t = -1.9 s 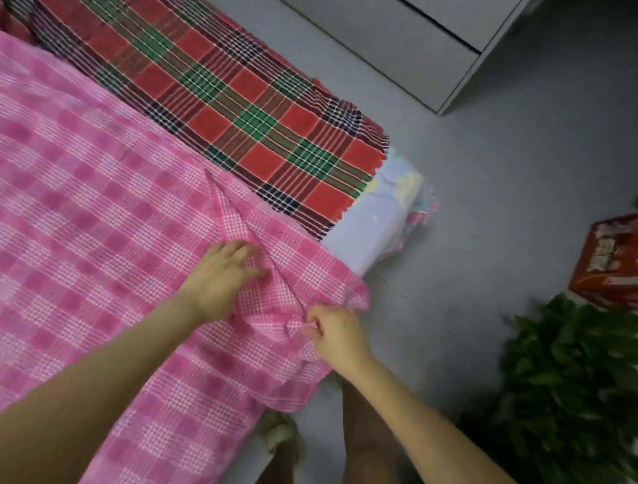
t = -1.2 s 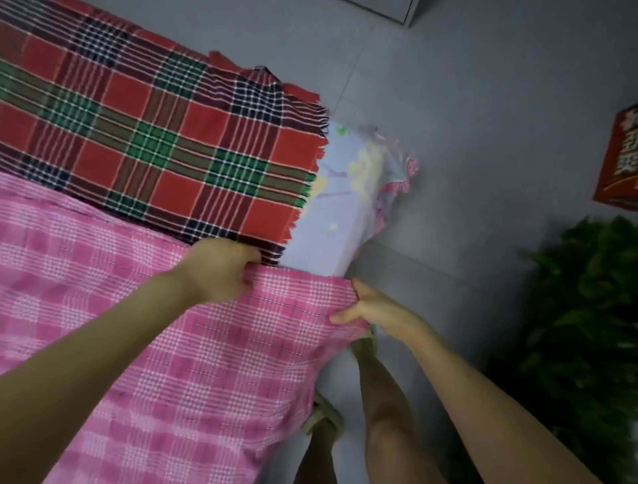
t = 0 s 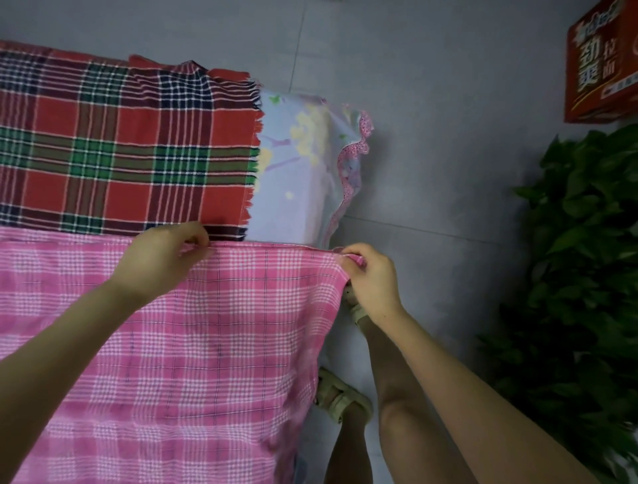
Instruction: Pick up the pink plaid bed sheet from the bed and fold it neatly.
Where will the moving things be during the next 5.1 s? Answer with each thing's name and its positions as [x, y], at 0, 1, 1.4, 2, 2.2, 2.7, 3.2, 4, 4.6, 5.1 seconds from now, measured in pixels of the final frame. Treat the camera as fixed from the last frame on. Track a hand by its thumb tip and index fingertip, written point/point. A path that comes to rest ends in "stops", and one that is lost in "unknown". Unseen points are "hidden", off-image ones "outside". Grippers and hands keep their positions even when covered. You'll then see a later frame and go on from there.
pink plaid bed sheet: [159, 359] outside outside outside outside outside outside hidden hidden hidden
left hand: [210, 250]/[204, 248] outside/[3, 282] outside outside outside outside unknown
right hand: [341, 258]/[338, 256] [57, 218]/[64, 222] outside outside outside outside unknown

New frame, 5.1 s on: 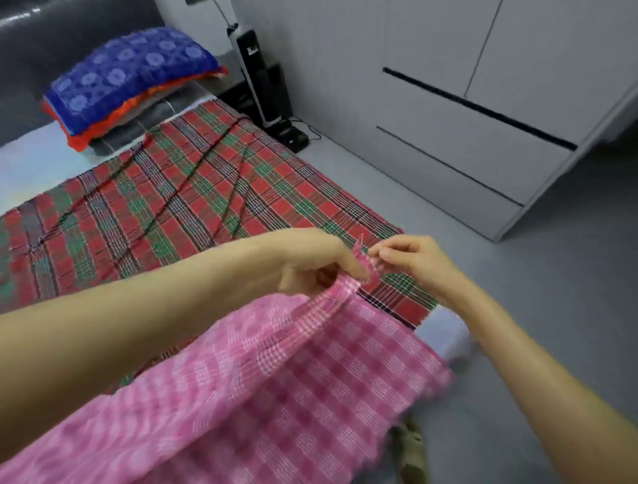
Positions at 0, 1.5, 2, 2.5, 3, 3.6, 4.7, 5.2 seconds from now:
pink plaid bed sheet: [254, 399] [296, 414] outside outside outside hidden hidden hidden
left hand: [363, 283]/[362, 278] [394, 422]/[377, 421] [284, 470]/[289, 469] [143, 457]/[142, 462] unknown
right hand: [379, 259]/[368, 257] [442, 409]/[444, 420] [294, 469]/[284, 474] [182, 470]/[165, 412] [104, 290]/[76, 330] unknown

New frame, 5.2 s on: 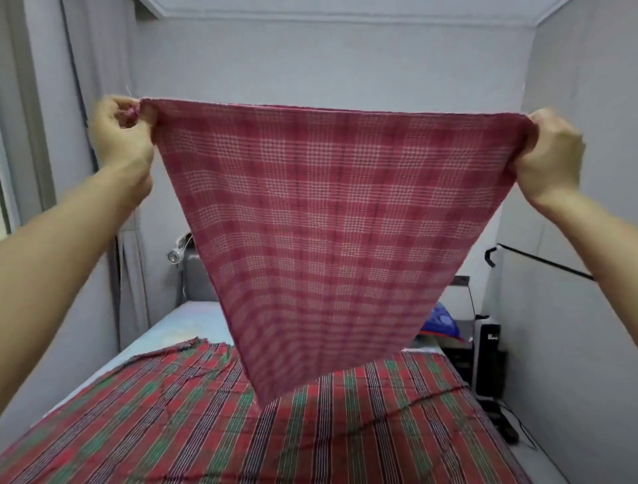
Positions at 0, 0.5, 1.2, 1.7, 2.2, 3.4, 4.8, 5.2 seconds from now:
pink plaid bed sheet: [329, 230] outside outside hidden outside outside outside outside
left hand: [153, 105]/[142, 106] outside unknown
right hand: [526, 127]/[525, 137] outside unknown

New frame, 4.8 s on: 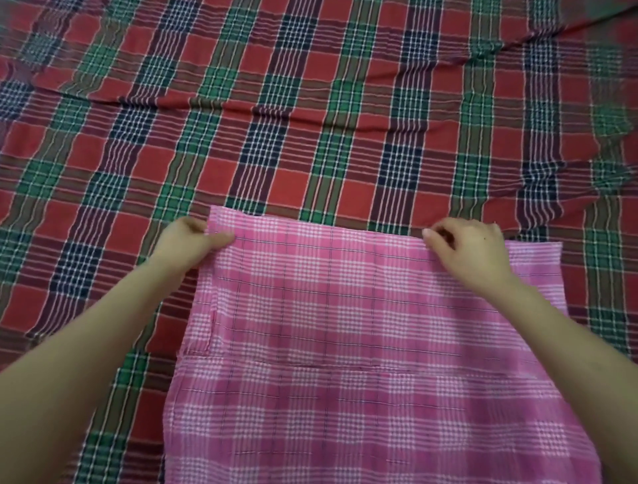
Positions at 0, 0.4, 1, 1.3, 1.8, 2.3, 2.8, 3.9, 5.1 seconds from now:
pink plaid bed sheet: [369, 359] [375, 360] [379, 403] [381, 441] [379, 427] outside [383, 388] [381, 424] [379, 443]
left hand: [236, 233]/[218, 240] [219, 233]/[209, 240] [259, 335]/[268, 339] [232, 390]/[233, 356] [214, 337]/[216, 330] [167, 316]/[165, 313] [195, 207]/[187, 205] outside outside
right hand: [422, 226]/[430, 238] [558, 253]/[562, 256] [524, 318]/[521, 308] [558, 414]/[560, 390] [557, 367]/[565, 360] outside [574, 235]/[574, 228] outside outside

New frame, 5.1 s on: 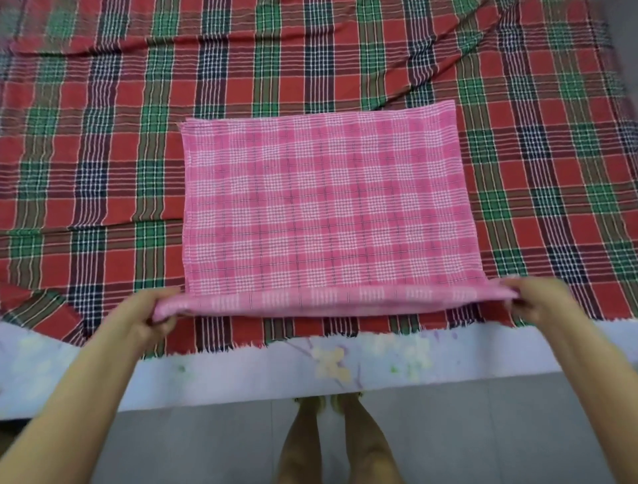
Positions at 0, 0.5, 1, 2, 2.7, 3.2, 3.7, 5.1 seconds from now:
pink plaid bed sheet: [329, 220] [327, 192] [327, 196] [317, 198] [281, 190] [282, 193] [233, 168] [192, 270]
left hand: [181, 299]/[184, 292] [171, 143]/[173, 134] [175, 123]/[181, 133] [323, 214]/[312, 193] [240, 214]/[234, 211] [278, 188]/[267, 188] [177, 212]/[178, 212] [25, 322]/[18, 332]
right hand: [500, 287]/[498, 283] [485, 130]/[484, 120] [459, 114]/[461, 109] [439, 190]/[455, 201] [266, 210]/[276, 169] [349, 169]/[364, 170] [187, 156]/[212, 131] [225, 278]/[232, 267]

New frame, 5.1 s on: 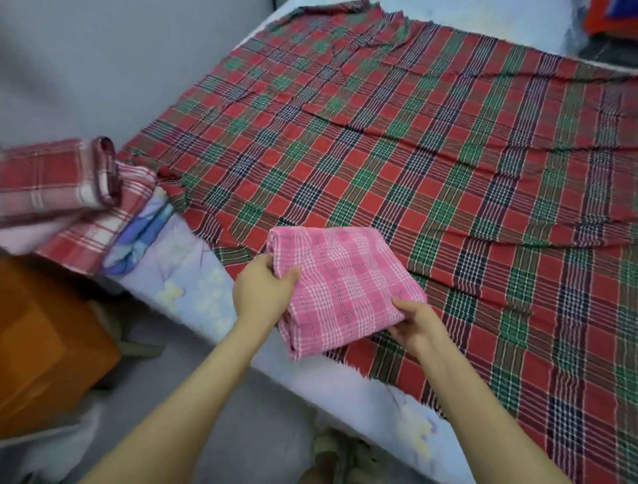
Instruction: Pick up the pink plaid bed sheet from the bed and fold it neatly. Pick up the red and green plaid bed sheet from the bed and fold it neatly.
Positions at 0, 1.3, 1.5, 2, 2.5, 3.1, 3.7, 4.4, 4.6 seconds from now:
pink plaid bed sheet: [344, 284] [73, 192] [85, 207] [85, 207] [85, 207] [85, 207] hidden hidden hidden
red and green plaid bed sheet: [429, 170] [429, 170] [429, 170] [245, 93] [233, 46] [324, 78] outside outside outside
left hand: [296, 262]/[289, 265] outside [30, 105]/[35, 113] [131, 144]/[135, 144] [165, 76]/[162, 91] [238, 84]/[231, 72] outside outside outside
right hand: [386, 303]/[386, 299] [75, 180]/[75, 169] [135, 157]/[135, 147] [147, 163]/[163, 165] [160, 83]/[158, 83] [240, 91]/[248, 101] outside outside outside

